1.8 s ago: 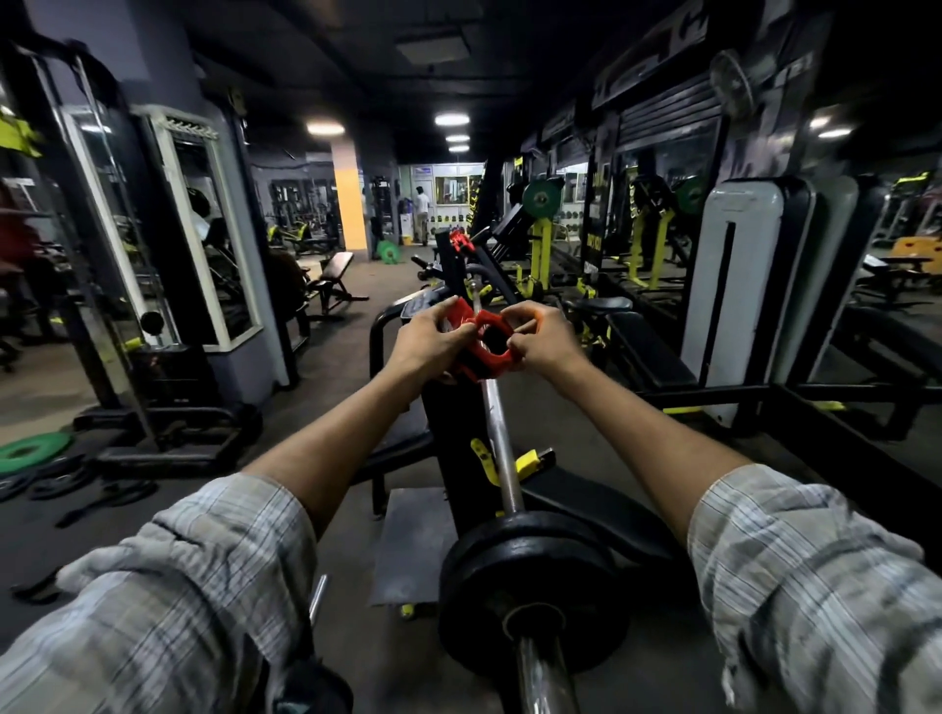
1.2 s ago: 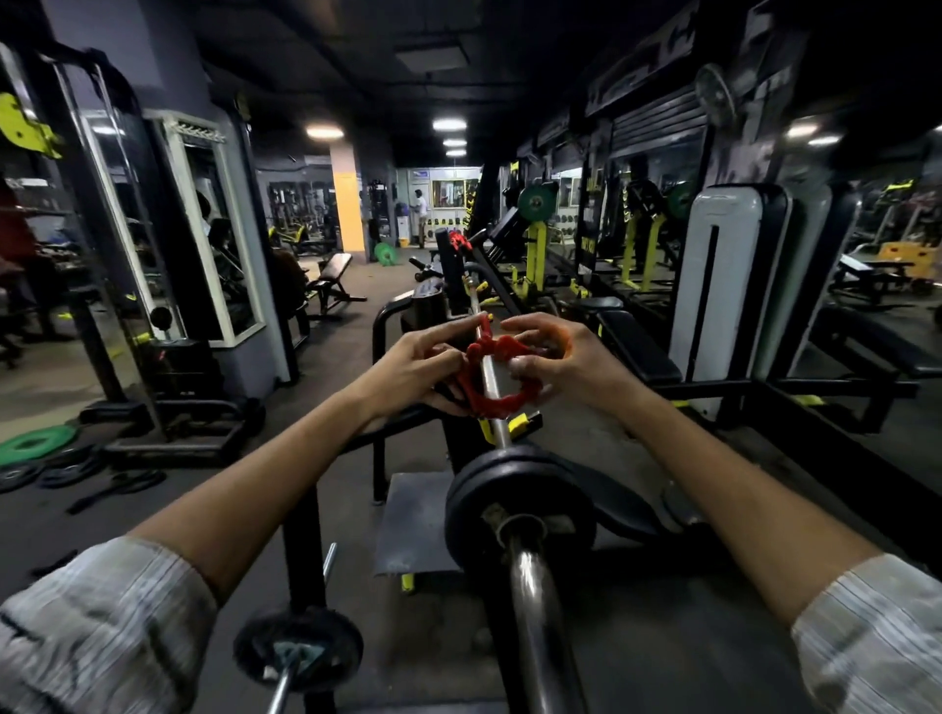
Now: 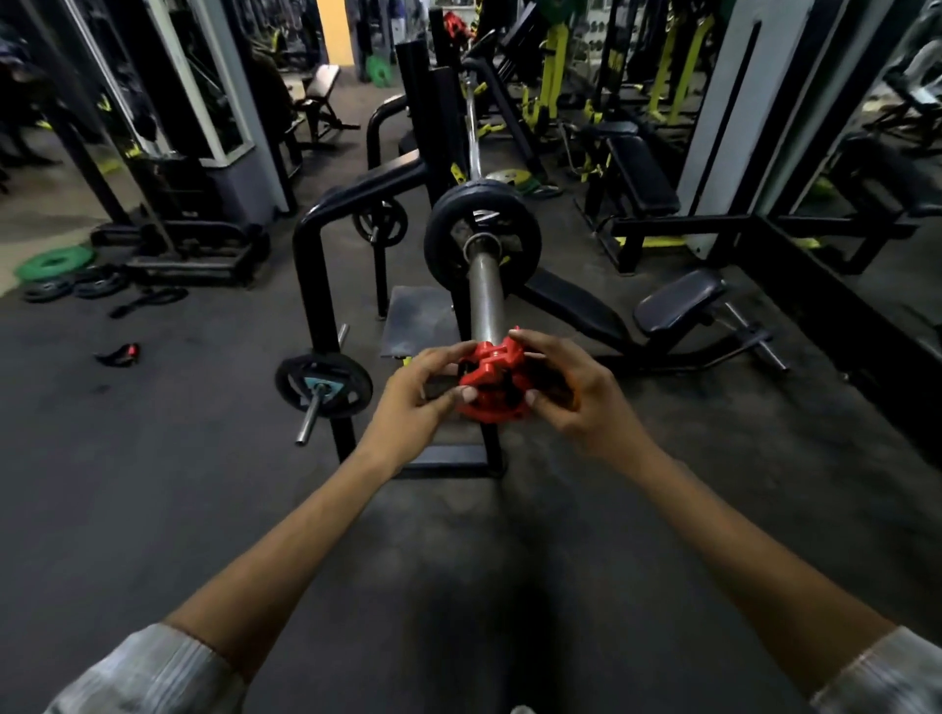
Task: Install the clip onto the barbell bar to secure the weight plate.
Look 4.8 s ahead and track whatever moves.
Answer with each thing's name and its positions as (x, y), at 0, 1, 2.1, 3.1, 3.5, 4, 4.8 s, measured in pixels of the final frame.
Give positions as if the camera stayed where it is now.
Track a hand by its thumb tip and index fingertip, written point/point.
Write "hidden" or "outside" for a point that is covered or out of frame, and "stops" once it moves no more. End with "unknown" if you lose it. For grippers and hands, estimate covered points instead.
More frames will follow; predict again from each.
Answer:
red barbell clip: (495, 380) (479, 251) (470, 241) (446, 236) hidden hidden hidden
left hand: (475, 391)/(475, 344) (465, 260)/(465, 266) (461, 237)/(461, 256) (238, 311)/(227, 277) (103, 371)/(122, 345) (130, 303)/(136, 288) (159, 182)/(174, 182)
right hand: (531, 393)/(517, 334) (518, 270)/(508, 235) (480, 259)/(467, 222) (269, 300)/(293, 260) (145, 355)/(193, 328) (156, 288)/(189, 279) (191, 188)/(209, 181)

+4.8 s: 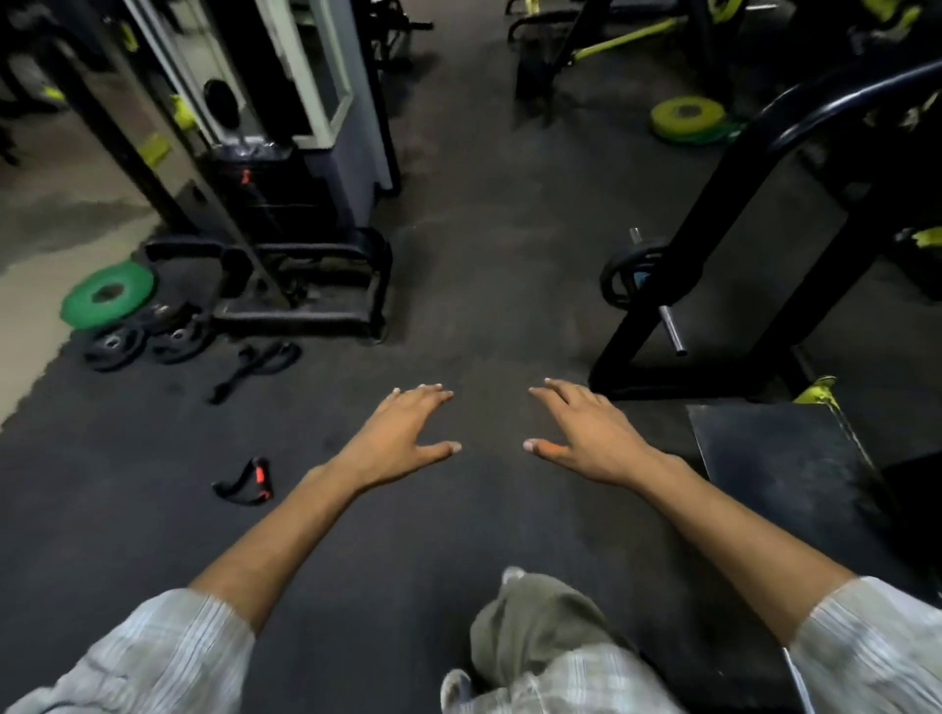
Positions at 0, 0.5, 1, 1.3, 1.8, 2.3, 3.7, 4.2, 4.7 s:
left hand: (458, 445)/(447, 391) (486, 215)/(484, 195) (565, 105)/(572, 99) (630, 66)/(645, 71) (720, 55)/(747, 50) (794, 38)/(835, 36) outside outside outside
right hand: (526, 441)/(535, 387) (524, 221)/(536, 196) (593, 118)/(613, 108) (646, 84)/(673, 79) (730, 59)/(762, 58) (803, 33)/(842, 35) outside outside outside

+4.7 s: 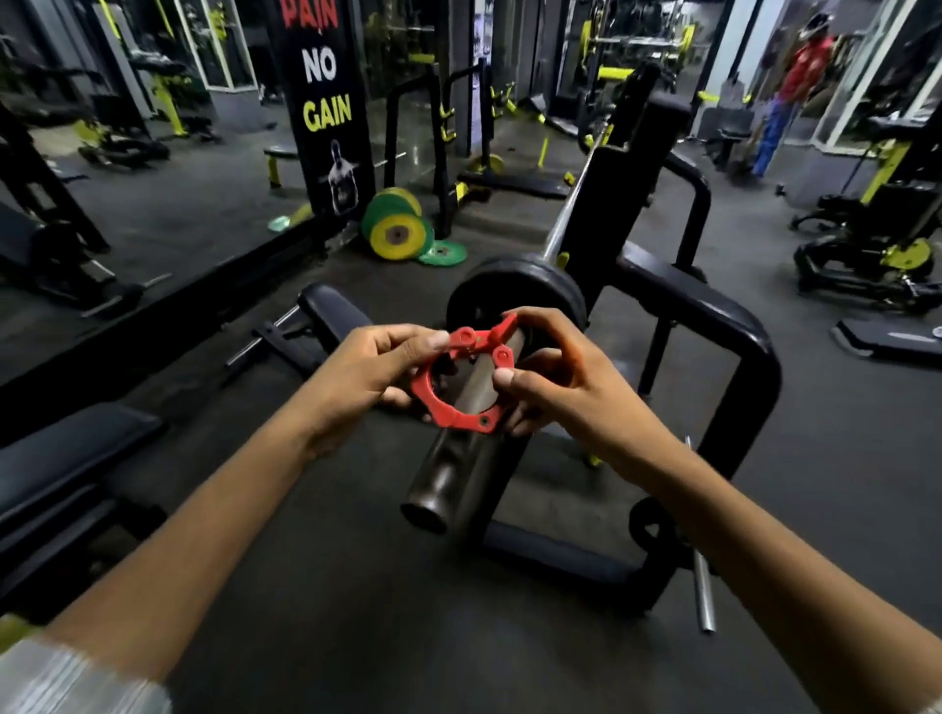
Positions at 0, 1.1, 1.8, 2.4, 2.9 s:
red barbell clip: (467, 377) (471, 411) (511, 321) (493, 318) (490, 318)
left hand: (450, 334)/(457, 346) (445, 424)/(445, 403) (495, 331)/(495, 335) (488, 313)/(486, 330) (486, 316)/(483, 327)
right hand: (498, 374)/(505, 323) (494, 452)/(516, 389) (522, 340)/(535, 295) (514, 348)/(503, 294) (510, 343)/(500, 293)

